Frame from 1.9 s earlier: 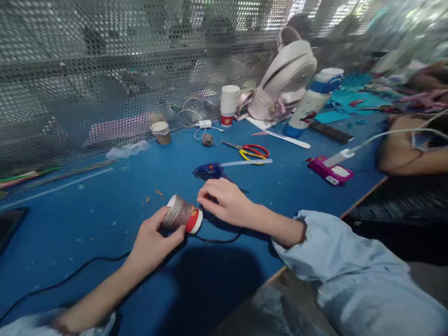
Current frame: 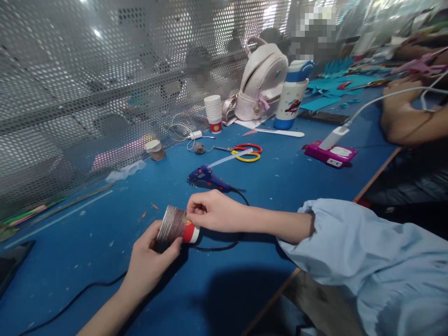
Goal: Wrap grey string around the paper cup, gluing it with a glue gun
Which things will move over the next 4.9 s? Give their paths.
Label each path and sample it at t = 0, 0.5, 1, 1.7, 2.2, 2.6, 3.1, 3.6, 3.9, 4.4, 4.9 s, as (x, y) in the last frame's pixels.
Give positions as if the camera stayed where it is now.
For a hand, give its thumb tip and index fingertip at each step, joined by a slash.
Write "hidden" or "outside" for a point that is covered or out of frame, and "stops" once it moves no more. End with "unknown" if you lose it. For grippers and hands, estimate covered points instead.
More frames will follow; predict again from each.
red paper cup wrapped in string: (178, 226) (179, 227) (180, 228) (179, 227) (181, 222) (179, 213) (175, 210) (161, 208) (156, 208) (157, 209) (160, 208)
grey string: (186, 218) (187, 218) (185, 217) (186, 217) (188, 212) (192, 213) (185, 217) (178, 221) (196, 208) (197, 204) (203, 217)
left hand: (180, 235)/(178, 229) (179, 238)/(178, 229) (169, 230)/(175, 230) (169, 235)/(174, 235) (169, 235)/(176, 226) (167, 229)/(178, 226) (171, 222)/(175, 221) (156, 209)/(161, 205) (150, 207)/(155, 204) (153, 207)/(158, 204) (156, 206)/(161, 203)
right hand: (194, 217)/(193, 220) (195, 216)/(194, 219) (192, 217)/(193, 220) (192, 218)/(194, 221) (188, 209)/(192, 212) (192, 231)/(183, 201) (186, 235)/(179, 202) (200, 250)/(188, 231) (240, 193)/(242, 208) (271, 178)/(288, 192) (315, 192)/(326, 192)

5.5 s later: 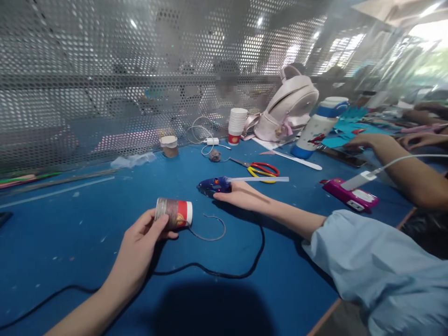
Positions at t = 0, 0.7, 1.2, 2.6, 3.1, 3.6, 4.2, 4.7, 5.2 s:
blue glue gun: (216, 187) (219, 226) (219, 238) (221, 244) (222, 247) (226, 227) (227, 222) (226, 223) (224, 243)
grey string: (214, 238) (212, 226) (210, 217) (212, 218) (213, 218) (206, 240) (207, 240) (207, 240) (214, 219)
left hand: (169, 213)/(173, 211) (168, 219)/(173, 214) (170, 220)/(174, 213) (170, 222)/(175, 216) (171, 222)/(176, 216) (170, 224)/(175, 219) (168, 225)/(174, 218) (168, 226)/(174, 222) (170, 222)/(175, 217)
right hand: (215, 195)/(213, 193) (216, 236)/(220, 230) (223, 244)/(220, 238) (227, 245)/(228, 245) (227, 248)/(229, 248) (225, 237)/(229, 237) (221, 232)/(234, 234) (223, 234)/(230, 235) (228, 247)/(228, 244)

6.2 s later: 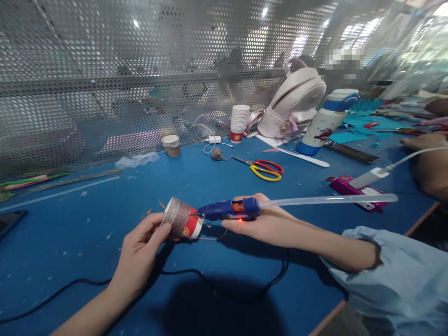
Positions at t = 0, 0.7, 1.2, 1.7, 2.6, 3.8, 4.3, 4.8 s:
red paper cup wrapped in string: (183, 219) (182, 215) (180, 220) (179, 219) (183, 225) (189, 228) stops
blue glue gun: (229, 210) (228, 229) (218, 186) stops
grey string: (214, 239) (215, 239) (216, 240) (213, 242) (191, 225) (216, 247) (203, 231) (201, 229)
left hand: (171, 224)/(175, 219) (170, 221)/(176, 215) (170, 216)/(173, 214) (169, 217)/(173, 212) (177, 226)/(182, 219) (178, 227)/(182, 224) (183, 233)/(187, 230) (181, 233)/(186, 228)
right hand: (223, 223)/(236, 229) (223, 242)/(233, 240) (213, 192)/(212, 193) (228, 229)/(230, 228) (190, 227)/(201, 228) (202, 219)/(206, 218) (204, 231)/(207, 235) (205, 227)/(208, 234)

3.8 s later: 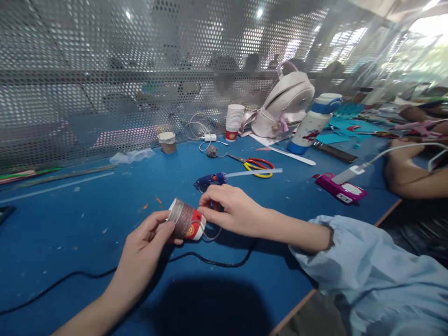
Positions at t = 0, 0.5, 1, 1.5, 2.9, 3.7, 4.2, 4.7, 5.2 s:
red paper cup wrapped in string: (186, 220) (185, 221) (186, 221) (186, 221) (170, 208) (161, 199) stops
grey string: (212, 237) (199, 223) (198, 221) (199, 221) (203, 230) (198, 234) (193, 237) stops
left hand: (175, 219)/(179, 217) (181, 225)/(184, 222) (179, 225)/(183, 221) (179, 227)/(183, 222) (167, 214)/(167, 208) (182, 233)/(183, 218) unknown
right hand: (199, 211)/(203, 211) (200, 223)/(203, 227) (202, 220)/(205, 226) (202, 219)/(204, 225) (203, 195)/(193, 194) (203, 215)/(191, 213) (205, 212)/(197, 214) (227, 220)/(219, 224) (172, 254)/(170, 260)

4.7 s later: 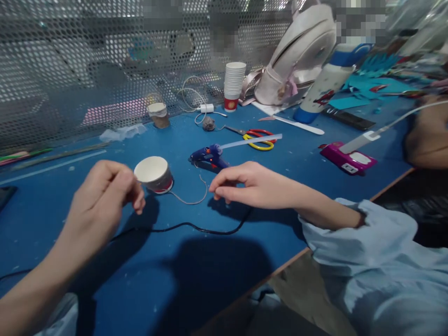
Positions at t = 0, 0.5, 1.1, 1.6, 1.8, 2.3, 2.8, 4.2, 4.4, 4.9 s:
left hand: (143, 175)/(140, 188) (146, 188)/(150, 192) (136, 192)/(140, 190) (137, 203)/(141, 200) unknown
right hand: (219, 192)/(212, 197) (170, 225)/(169, 229) (167, 225)/(169, 228) (205, 227)/(205, 231) (209, 253)/(188, 226) (215, 287)/(185, 241) (214, 213)/(207, 207) (199, 194)/(199, 187) (197, 185)/(199, 179) (200, 212)/(194, 211)

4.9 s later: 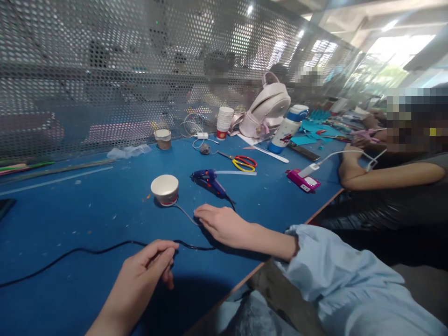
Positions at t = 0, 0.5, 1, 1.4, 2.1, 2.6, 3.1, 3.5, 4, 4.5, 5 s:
grey string: (189, 217) (189, 217) (200, 223) (194, 223) (194, 223) (194, 223) (194, 223) (194, 223) (194, 223) hidden hidden
black power cord: (105, 250) (105, 250) (105, 250) (105, 250) (105, 250) (105, 250) (105, 250) (105, 250) (105, 250) (105, 250) (76, 230)
left hand: (177, 244)/(179, 247) (177, 244)/(179, 246) (176, 245)/(177, 247) (172, 248)/(171, 245) (158, 246)/(155, 241) (128, 279)/(123, 272) unknown
right hand: (201, 221)/(195, 222) (206, 196)/(199, 195) (225, 213)/(222, 212) (264, 198)/(259, 200) (199, 321)/(183, 257) (228, 306)/(204, 253) outside/(133, 292) (136, 296)/(117, 265) (135, 262)/(138, 223) (152, 211)/(145, 214) (151, 206)/(141, 208)

